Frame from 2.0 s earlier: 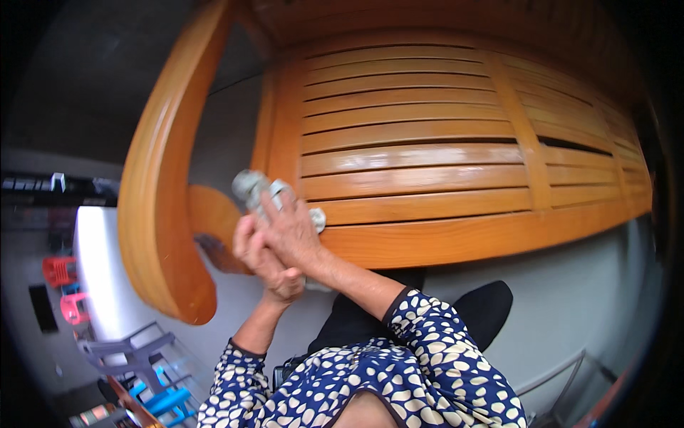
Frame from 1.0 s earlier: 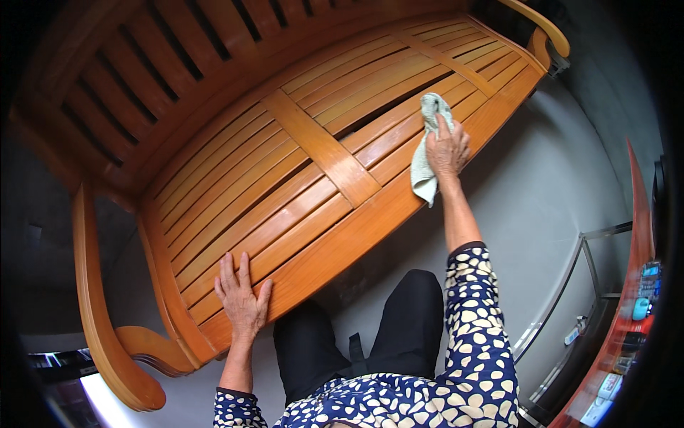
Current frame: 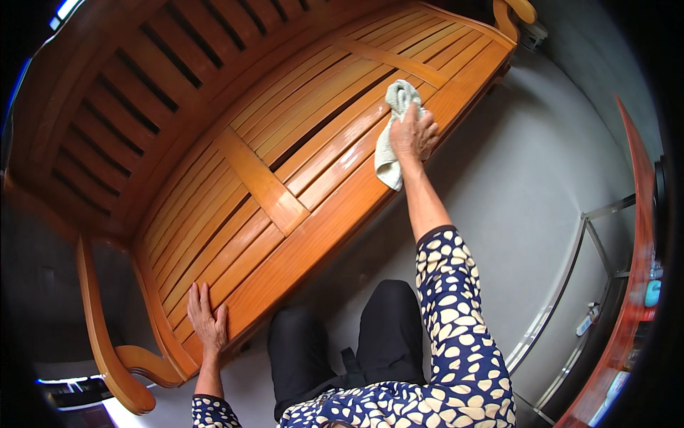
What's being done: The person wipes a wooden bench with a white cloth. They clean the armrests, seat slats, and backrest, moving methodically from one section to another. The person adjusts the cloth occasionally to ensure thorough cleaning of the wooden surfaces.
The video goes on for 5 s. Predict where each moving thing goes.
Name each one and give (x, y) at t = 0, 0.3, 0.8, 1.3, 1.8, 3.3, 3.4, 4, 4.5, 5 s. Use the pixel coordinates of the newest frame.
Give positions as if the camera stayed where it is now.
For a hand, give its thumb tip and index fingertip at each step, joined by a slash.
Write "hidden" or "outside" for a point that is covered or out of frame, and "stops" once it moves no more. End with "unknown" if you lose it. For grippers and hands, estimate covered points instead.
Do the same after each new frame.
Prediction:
white cloth: (398, 131) (296, 209) (326, 156) (325, 97) (267, 191) (222, 199) (230, 168) (194, 176) (230, 154) (220, 165)
left hand: (222, 306)/(203, 284) (224, 308)/(205, 285) (232, 313)/(209, 289) (241, 320)/(216, 295) (241, 317)/(216, 292) (248, 230)/(228, 219) (249, 232)/(230, 219) (245, 229)/(225, 220) (243, 232)/(221, 224) (237, 224)/(215, 219)
right hand: (395, 123)/(407, 100) (292, 205)/(283, 198) (329, 142)/(326, 127) (334, 90)/(335, 71) (263, 199)/(248, 194) (222, 202)/(211, 199) (228, 168)/(218, 162) (193, 183)/(184, 175) (221, 146)/(217, 138) (214, 168)/(205, 159)

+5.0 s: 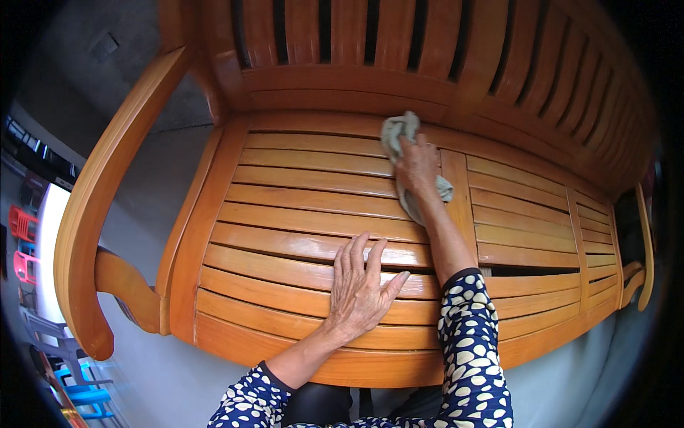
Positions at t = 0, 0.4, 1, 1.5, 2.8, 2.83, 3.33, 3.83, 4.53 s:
white cloth: (409, 166) (326, 204) (295, 149) (270, 139) (509, 185) (513, 188) (493, 210) (454, 228) (570, 265)
left hand: (403, 277)/(381, 240) (386, 271)/(372, 244) (376, 277)/(360, 241) (341, 278)/(325, 238) (349, 244)/(334, 224) (349, 244)/(334, 224) (366, 245)/(357, 224) (375, 268)/(372, 228) unknown
right hand: (401, 160)/(402, 141) (332, 212)/(311, 197) (297, 158)/(287, 141) (263, 129)/(260, 123) (513, 171)/(515, 157) (520, 177)/(522, 162) (490, 203)/(489, 180) (444, 214)/(444, 199) (574, 257)/(574, 246)

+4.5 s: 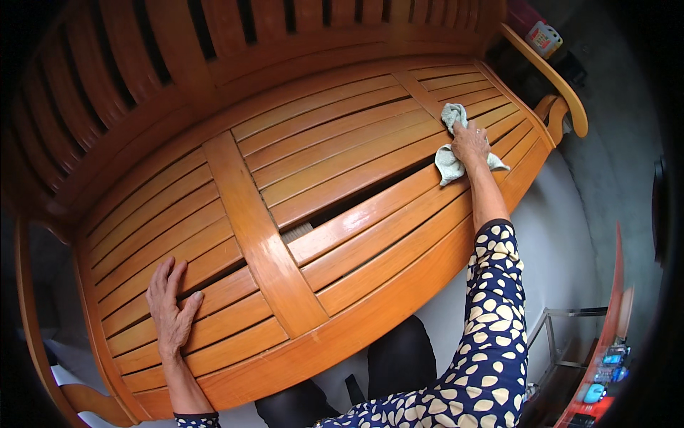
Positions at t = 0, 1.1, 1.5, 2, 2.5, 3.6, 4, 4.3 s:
white cloth: (460, 148) (280, 324) (436, 255) (472, 223) (480, 224) (390, 325) (470, 229) (373, 301)
right hand: (456, 137)/(451, 127) (285, 343)/(272, 333) (436, 267)/(434, 249) (458, 220)/(465, 215) (470, 232)/(480, 220) (395, 313)/(391, 307) (460, 234)/(477, 217) (359, 318)/(363, 309)

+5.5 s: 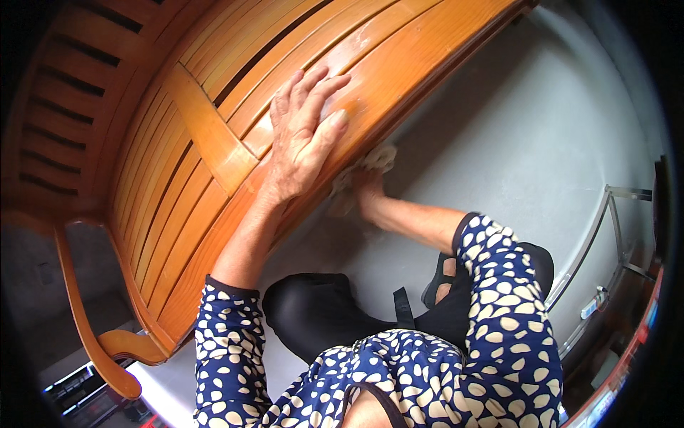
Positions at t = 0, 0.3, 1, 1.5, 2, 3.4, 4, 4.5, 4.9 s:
white cloth: (363, 171) (305, 219) (437, 91) (449, 79) (394, 138) (369, 64) outside outside outside
left hand: (349, 121)/(343, 81) (351, 124)/(341, 89) (361, 142)/(345, 111) (360, 142)/(342, 110) (367, 131)/(342, 85) (331, 124)/(311, 81) (399, 108)/(353, 55) (373, 95)/(351, 64) (375, 102)/(361, 70)
right hand: (356, 167)/(360, 159) (295, 225)/(299, 208) (459, 48)/(464, 52) (461, 69)/(455, 62) (384, 139)/(402, 112) (374, 77)/(360, 49) (456, 12)/outside outside (428, 11)/outside

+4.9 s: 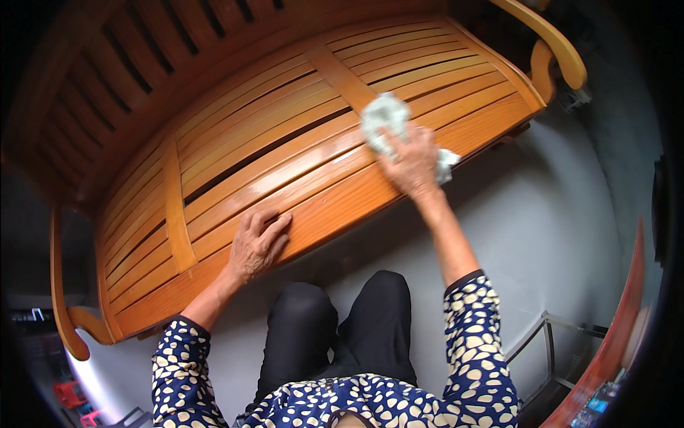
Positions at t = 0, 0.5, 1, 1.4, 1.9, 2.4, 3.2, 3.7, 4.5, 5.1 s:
white cloth: (398, 134) (426, 111) (381, 108) (393, 125) (392, 134) (361, 141) (389, 170) (388, 179) (392, 173) (369, 153)
left hand: (288, 243)/(285, 213) (302, 264)/(283, 208) (307, 274)/(292, 219) (305, 273)/(289, 218) (379, 172)/(364, 138) (307, 112)/(330, 108) (384, 199)/(373, 176) (390, 180)/(388, 167) (377, 159)/(386, 151) (365, 128)/(378, 122)
right hand: (377, 154)/(385, 130) (419, 123)/(417, 103) (385, 130)/(374, 108) (405, 103)/(390, 103) (417, 123)/(397, 117) (411, 153)/(406, 146) (475, 147)/(456, 143) (475, 172)/(461, 164) (479, 176)/(463, 167) (425, 196)/(452, 153)

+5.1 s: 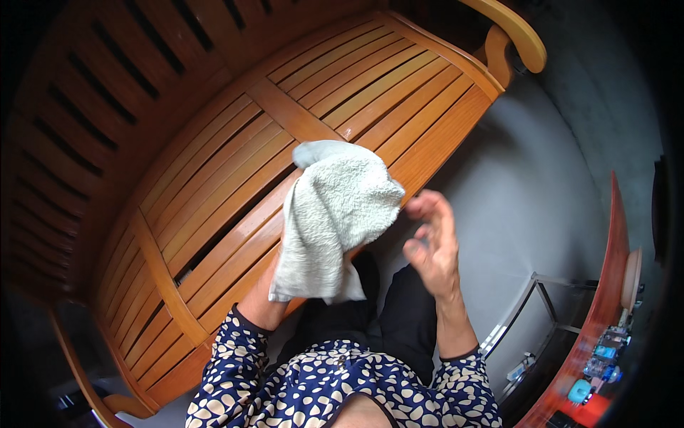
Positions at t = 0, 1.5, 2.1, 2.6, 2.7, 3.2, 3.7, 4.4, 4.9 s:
white cloth: (336, 214) (344, 182) (391, 121) (356, 105) (315, 145) (365, 87) (463, 104) (466, 116) (430, 151)
left hand: (327, 194)/(337, 174) (313, 218)/(295, 195) (330, 237)/(301, 204) (332, 236)/(302, 201) (333, 236)/(302, 201) (328, 239)/(298, 205) (317, 239)/(298, 200) (316, 231)/(285, 200) (318, 228)/(290, 196)
right hand: (396, 253)/(415, 197) (321, 193)/(320, 161) (392, 110)/(383, 99) (340, 110)/(343, 98) (310, 149)/(301, 139) (364, 84)/(358, 77) (460, 102)/(464, 95) (470, 105)/(463, 104) (421, 149)/(428, 147)

